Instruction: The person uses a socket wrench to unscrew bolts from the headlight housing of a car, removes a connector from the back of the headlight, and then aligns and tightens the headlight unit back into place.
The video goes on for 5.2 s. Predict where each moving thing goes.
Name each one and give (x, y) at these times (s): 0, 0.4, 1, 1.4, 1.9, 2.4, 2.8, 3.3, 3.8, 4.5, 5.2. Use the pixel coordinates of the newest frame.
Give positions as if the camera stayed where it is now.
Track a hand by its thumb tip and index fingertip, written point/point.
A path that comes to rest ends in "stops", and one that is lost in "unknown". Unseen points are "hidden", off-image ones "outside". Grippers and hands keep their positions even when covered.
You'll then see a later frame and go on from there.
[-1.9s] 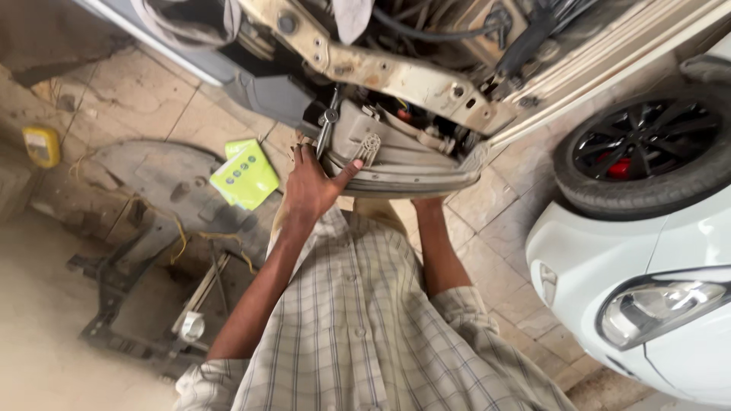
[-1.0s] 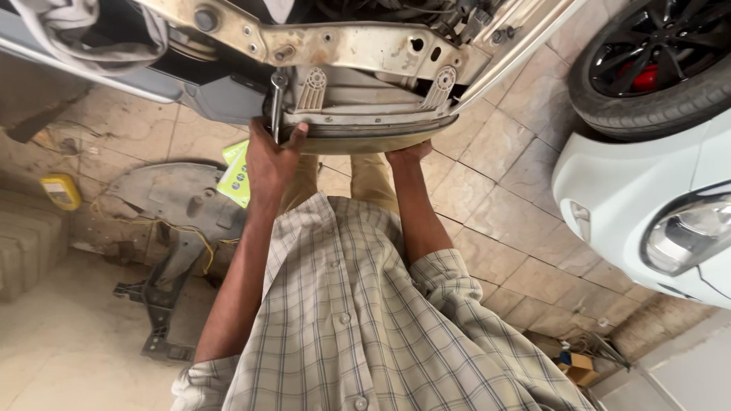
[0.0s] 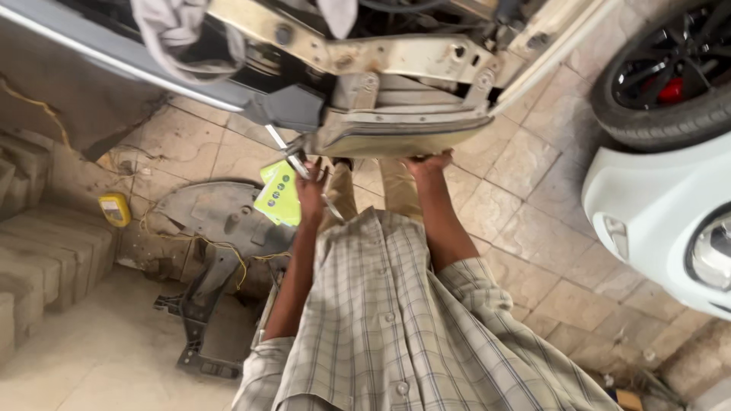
car headlight unit with yellowed lens: (402, 126) (415, 111) (415, 111) (415, 109) (415, 112) (406, 110) (397, 114) (404, 120) (428, 132) (438, 139) (418, 129)
chrome T-handle socket wrench: (299, 166) (324, 141) (314, 141) (363, 118) (363, 116) (366, 114) (364, 115) (363, 114) (374, 113) (371, 133) (349, 128)
left hand: (311, 168)/(312, 163) (338, 140)/(337, 128) (332, 148)/(335, 147) (360, 129)/(347, 88) (364, 128)/(349, 88) (363, 128)/(346, 87) (361, 129)/(339, 89) (354, 131)/(339, 93) (369, 131)/(372, 116) (373, 151)/(373, 124) (357, 143)/(358, 134)
right hand: (451, 146)/(426, 128) (457, 142)/(430, 121) (468, 150)/(432, 135) (471, 136)/(438, 125) (473, 138)/(449, 142) (404, 73)/(428, 44) (373, 50)/(389, 43) (384, 52)/(386, 52) (524, 94)/(542, 82) (487, 152)/(517, 135) (473, 153)/(449, 145)

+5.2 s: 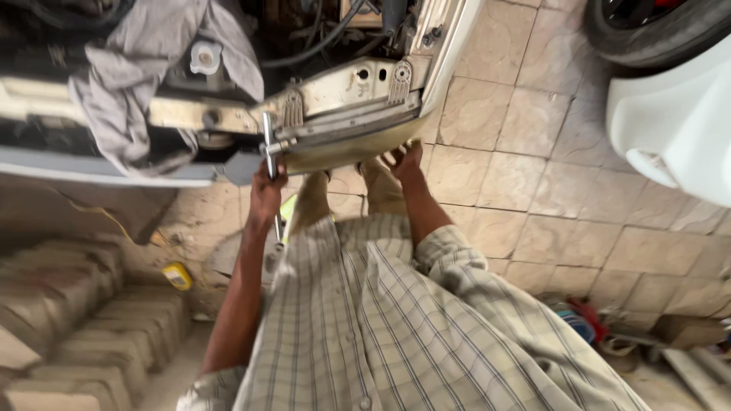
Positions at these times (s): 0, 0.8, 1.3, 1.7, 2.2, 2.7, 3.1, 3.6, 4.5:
car headlight unit with yellowed lens: (348, 135) (359, 126) (361, 130) (352, 118) (358, 128) (352, 136) stops
chrome T-handle socket wrench: (272, 160) (287, 151) (288, 155) (288, 147) (290, 144) (280, 146) stops
left hand: (284, 170)/(283, 162) (297, 162)/(296, 155) (295, 166)/(299, 161) (296, 159)/(295, 167) (298, 161)/(298, 168) (291, 159)/(294, 168) (291, 159)/(296, 168) (292, 160)/(296, 169) (293, 159)/(298, 161)
right hand: (420, 135)/(398, 134) (396, 137)/(375, 130) (387, 139)/(373, 140) (429, 141)/(421, 147) (438, 38)/(432, 16) (436, 45)/(431, 29) (443, 40)/(439, 30) (418, 69)/(415, 59) (413, 71)/(416, 43)

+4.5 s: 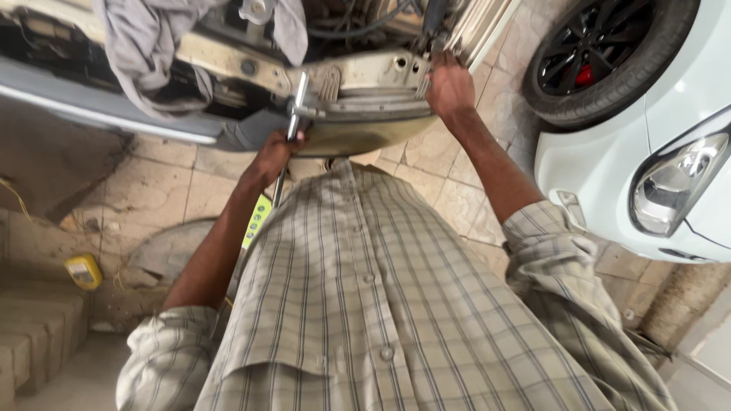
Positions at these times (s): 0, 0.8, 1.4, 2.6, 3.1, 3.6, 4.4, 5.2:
car headlight unit with yellowed lens: (368, 121) (357, 121) (349, 120) (337, 118) stops
chrome T-handle socket wrench: (295, 120) (295, 119) (285, 117) (266, 83) (288, 65) (262, 64) (249, 61) (263, 70)
left hand: (305, 136)/(306, 141) (299, 136)/(295, 145) (288, 130)/(282, 134) (261, 91)/(272, 96) (283, 66)/(291, 86) (264, 67)/(249, 39) (253, 55)/(245, 46) (261, 59)/(252, 46)
right hand: (431, 81)/(439, 57) (420, 69)/(419, 65) (418, 68)/(422, 58) (405, 75)/(411, 54) (403, 72)/(412, 51) (399, 75)/(414, 52) (399, 80)/(416, 49) (401, 79)/(414, 57)

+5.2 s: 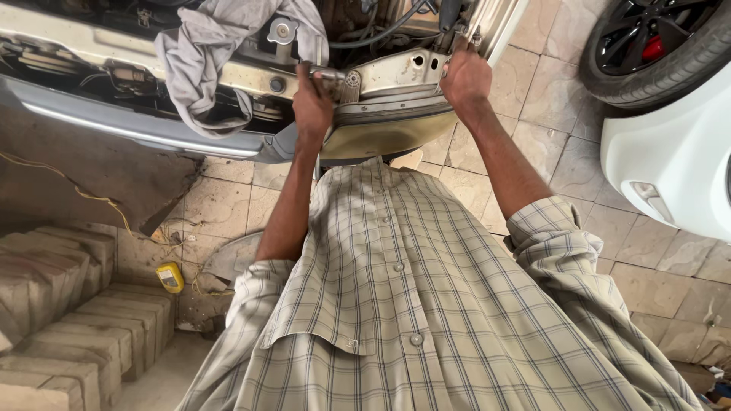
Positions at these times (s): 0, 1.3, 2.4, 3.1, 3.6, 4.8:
car headlight unit with yellowed lens: (391, 120) (391, 120) (385, 91) (394, 91) (393, 91) (385, 99)
chrome T-handle socket wrench: (319, 82) (303, 110) (339, 140) (342, 126) (345, 129) (342, 133)
left hand: (317, 72)/(308, 62) (300, 101)/(295, 96) (352, 145)/(321, 99) (364, 130)/(329, 98) (365, 131)/(327, 102) (362, 134)/(322, 104)
right hand: (451, 72)/(463, 48) (456, 63)/(460, 48) (456, 45)/(462, 33) (463, 47)/(463, 34) (467, 43)/(464, 41) (460, 67)/(454, 46)

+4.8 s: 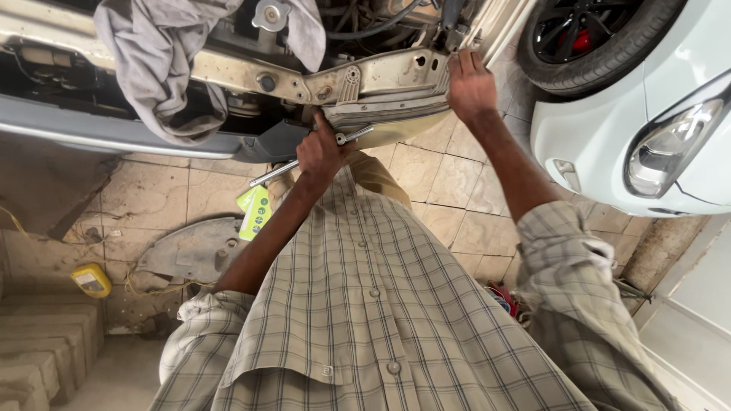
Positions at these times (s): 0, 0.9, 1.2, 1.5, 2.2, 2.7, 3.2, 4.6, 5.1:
car headlight unit with yellowed lens: (388, 115) (395, 110) (390, 107) (391, 116) (396, 112) (402, 114) (404, 126) (393, 122) (396, 115)
chrome T-handle socket wrench: (333, 143) (333, 138) (325, 138) (327, 141) (329, 137) (314, 133) (320, 149) (295, 133) (326, 127)
left hand: (356, 144)/(310, 110) (356, 138)/(313, 106) (352, 139)/(304, 98) (349, 148)/(302, 107) (353, 143)/(313, 116) (340, 134)/(291, 108) (339, 148)/(315, 120) (324, 134)/(283, 113) (348, 130)/(314, 108)
right hand: (459, 80)/(456, 59) (468, 51)/(472, 44) (474, 124)/(471, 116) (461, 123)/(448, 111) (451, 116)/(438, 110) (446, 123)/(430, 121) (449, 127)/(437, 128) (455, 126)/(442, 124) (449, 120)/(435, 119)

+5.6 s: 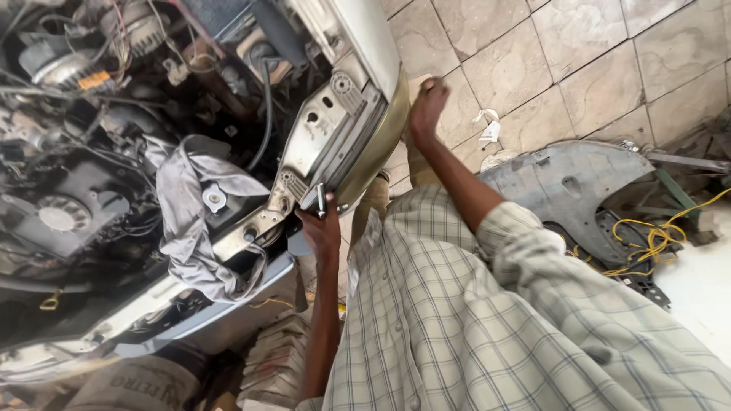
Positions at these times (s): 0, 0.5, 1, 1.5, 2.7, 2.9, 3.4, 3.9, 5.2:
car headlight unit with yellowed lens: (360, 148) (354, 154) (360, 153) (359, 147) (365, 147) (368, 140) (380, 144) (378, 148) (373, 147)
chrome T-handle socket wrench: (321, 204) (331, 200) (339, 196) (344, 190) (339, 180) (342, 180) (352, 189) (356, 188) (356, 199)
left hand: (333, 198)/(302, 207) (341, 190)/(304, 202) (348, 186)/(314, 200) (352, 176)/(314, 193) (350, 176)/(310, 187) (352, 175)/(312, 184) (363, 177)/(327, 189) (366, 173)/(324, 190) (367, 171)/(326, 183)
right hand: (429, 84)/(425, 86) (360, 88)/(356, 80) (370, 75)/(364, 65) (374, 75)/(376, 57) (361, 58)/(367, 59) (375, 33)/(379, 30) (372, 27)/(377, 7) (337, 147)/(342, 144) (320, 158)/(307, 149)

